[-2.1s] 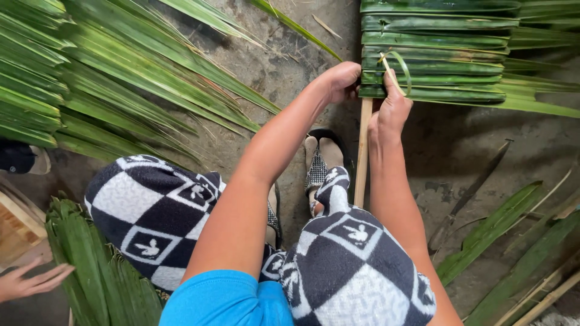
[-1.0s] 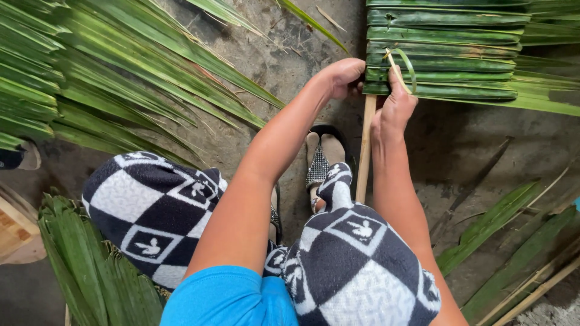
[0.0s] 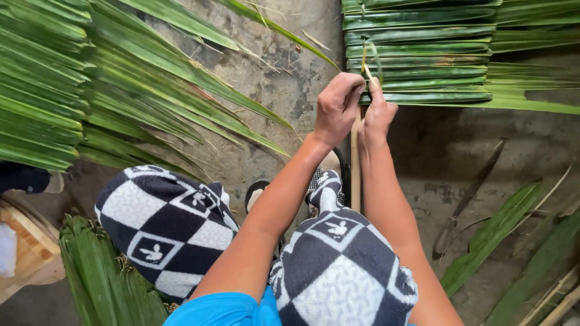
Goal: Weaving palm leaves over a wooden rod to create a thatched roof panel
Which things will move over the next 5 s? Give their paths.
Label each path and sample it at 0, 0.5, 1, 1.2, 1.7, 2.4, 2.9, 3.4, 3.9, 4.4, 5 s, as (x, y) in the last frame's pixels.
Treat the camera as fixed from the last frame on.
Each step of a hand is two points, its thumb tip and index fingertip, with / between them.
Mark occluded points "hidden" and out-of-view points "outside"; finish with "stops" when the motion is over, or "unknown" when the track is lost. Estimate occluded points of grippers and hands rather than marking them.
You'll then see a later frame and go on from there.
thin pale green stitching strip: (370, 60) (362, 46) (374, 52) (377, 57) (375, 52) (363, 52) (350, 47) (306, 35) (307, 26) (395, 41) (395, 41)
left hand: (364, 83)/(369, 83) (350, 17)/(356, 5) (367, 38)/(359, 41) (365, 42)/(360, 39) (368, 79)/(367, 88) (363, 95)/(359, 106) (363, 96)/(365, 105) (343, 85)/(357, 103) (332, 86)/(339, 107) (318, 100)/(317, 79) (353, 71)/(348, 70)
right hand: (374, 81)/(375, 87) (371, 83)/(368, 82) (373, 78)/(369, 76) (371, 80)/(372, 75) (371, 74)/(374, 79) (372, 72)/(371, 82) (374, 71)/(371, 85) (379, 79)/(364, 81) (377, 87)/(354, 87) (398, 89)/(369, 92) (401, 74)/(394, 84)

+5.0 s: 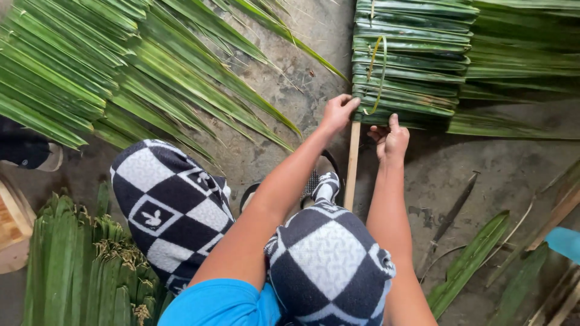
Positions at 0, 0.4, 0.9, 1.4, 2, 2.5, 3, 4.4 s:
long green palm leaf: hidden hidden hidden hidden hidden hidden (177, 274) (317, 101)
long green palm leaf: hidden hidden hidden hidden hidden hidden (176, 273) (308, 114)
left hand: (359, 104)/(354, 104) (239, 168)/(233, 162) (220, 189)/(214, 183) (237, 178)/(224, 176) (170, 280)/(152, 272) (170, 283)/(168, 281) (184, 253)/(181, 254) (296, 122)/(291, 108)
right hand: (398, 113)/(392, 121) (391, 146)/(377, 148) (385, 153)/(376, 156) (383, 154)/(375, 157) (391, 161)/(385, 163) (388, 161)/(383, 166) (387, 163)/(382, 167) (326, 91)/(328, 94)

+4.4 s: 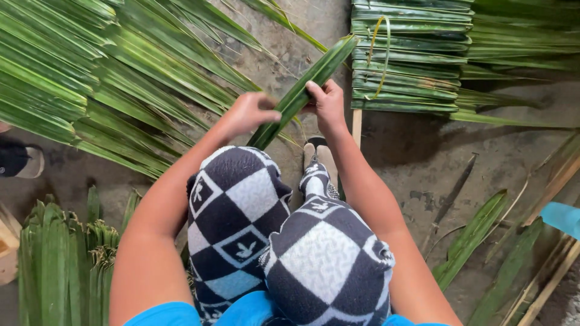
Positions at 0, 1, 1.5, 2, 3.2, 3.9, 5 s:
long green palm leaf: (301, 94) (314, 75) (330, 137) (325, 123) (322, 122) (328, 121) (383, 125)
long green palm leaf: (292, 107) (309, 95) stops
left hand: (281, 119)/(274, 104) (297, 77)/(314, 55) (348, 139)/(344, 131) (352, 127)/(345, 119) (351, 126)/(345, 118) (353, 134)/(348, 111) (367, 127)/(362, 121)
right hand: (310, 83)/(312, 87) (332, 156)/(332, 113) (387, 140)/(394, 138) (379, 123)/(384, 125) (360, 124)/(359, 127) (358, 121)/(359, 123) (421, 132)/(402, 126)

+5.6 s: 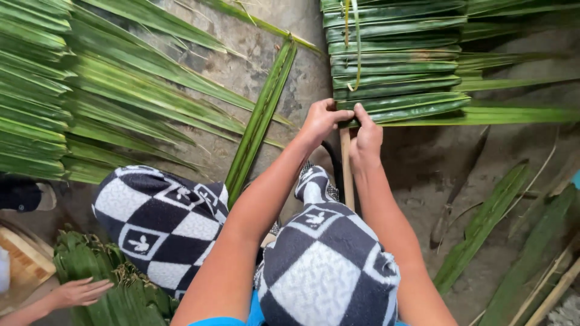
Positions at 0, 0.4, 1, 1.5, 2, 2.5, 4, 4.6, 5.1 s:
long green palm leaf: (419, 110) (421, 110) (419, 118) (411, 119) (417, 101) (418, 109) (419, 99) (422, 91) (420, 89)
left hand: (355, 112)/(349, 107) (341, 120)/(339, 118) (336, 119)/(335, 121) (329, 109)/(329, 110) (337, 108)/(335, 111) (335, 103)/(334, 104) (333, 95)/(333, 98) (353, 80)/(348, 86) (356, 80)/(348, 85)
right hand: (359, 99)/(355, 105) (370, 99)/(370, 105) (366, 108)/(370, 111) (360, 107)/(365, 107) (364, 97)/(372, 98) (365, 97)/(372, 100) (364, 86)/(367, 86) (371, 85)/(368, 88) (360, 84)/(356, 87)

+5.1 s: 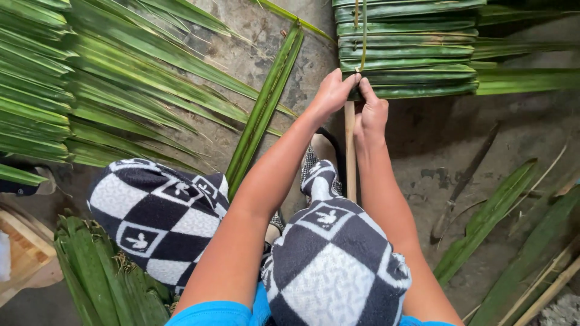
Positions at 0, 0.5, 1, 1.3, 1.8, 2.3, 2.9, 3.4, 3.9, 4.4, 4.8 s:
thin pale green stitching strip: (364, 27) (364, 27) (364, 27) (363, 16) (385, 25) (369, 94) (383, 106) (400, 107) stops
long green palm leaf: (266, 103) (269, 85) (254, 66) (264, 76) (264, 76) (264, 76) (264, 76) (264, 76) (263, 79) (260, 91) (265, 82)
left hand: (362, 77)/(353, 82) (270, 91)/(262, 85) (249, 56)/(249, 42) (348, 21)/(349, 3) (357, 38)/(358, 33) (358, 75)/(357, 70) (361, 75)/(359, 74) (362, 77)/(357, 56) (266, 107)/(254, 98) (259, 108)/(243, 95) (251, 78)/(252, 73)
right hand: (366, 81)/(362, 84) (371, 81)/(367, 81) (371, 80)/(368, 80) (371, 80)/(368, 79) (373, 81)/(370, 81) (374, 82)/(367, 83) (374, 79)/(366, 80) (376, 81)/(369, 78) (387, 91)/(373, 96) (383, 147)/(378, 143) (380, 164)/(380, 159)

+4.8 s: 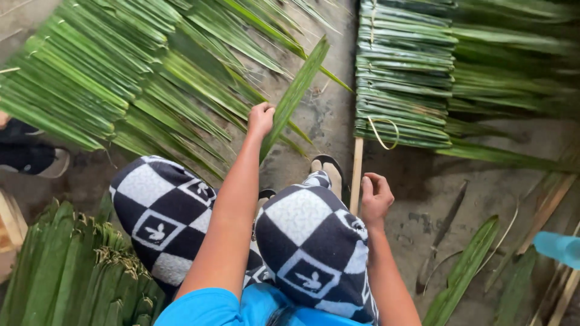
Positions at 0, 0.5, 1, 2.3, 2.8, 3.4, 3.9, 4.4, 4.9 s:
long green palm leaf: (286, 107) (358, 104) (361, 141) (316, 139) (322, 139) (323, 140) (326, 140) (345, 143) (422, 152)
left hand: (274, 111)/(275, 109) (336, 123)/(341, 132) (350, 139)/(350, 135) (342, 149)/(341, 144) (349, 150)/(345, 146) (351, 150)/(346, 138) (358, 159)/(346, 147) (362, 153)/(359, 149) (357, 153)/(359, 150)
right hand: (363, 178)/(363, 174) (338, 119)/(349, 118) (373, 138)/(379, 141) (368, 149)/(368, 150) (357, 150)/(355, 153) (357, 147)/(357, 150) (360, 148)/(356, 153) (388, 155)/(365, 157) (480, 184)/(479, 180)

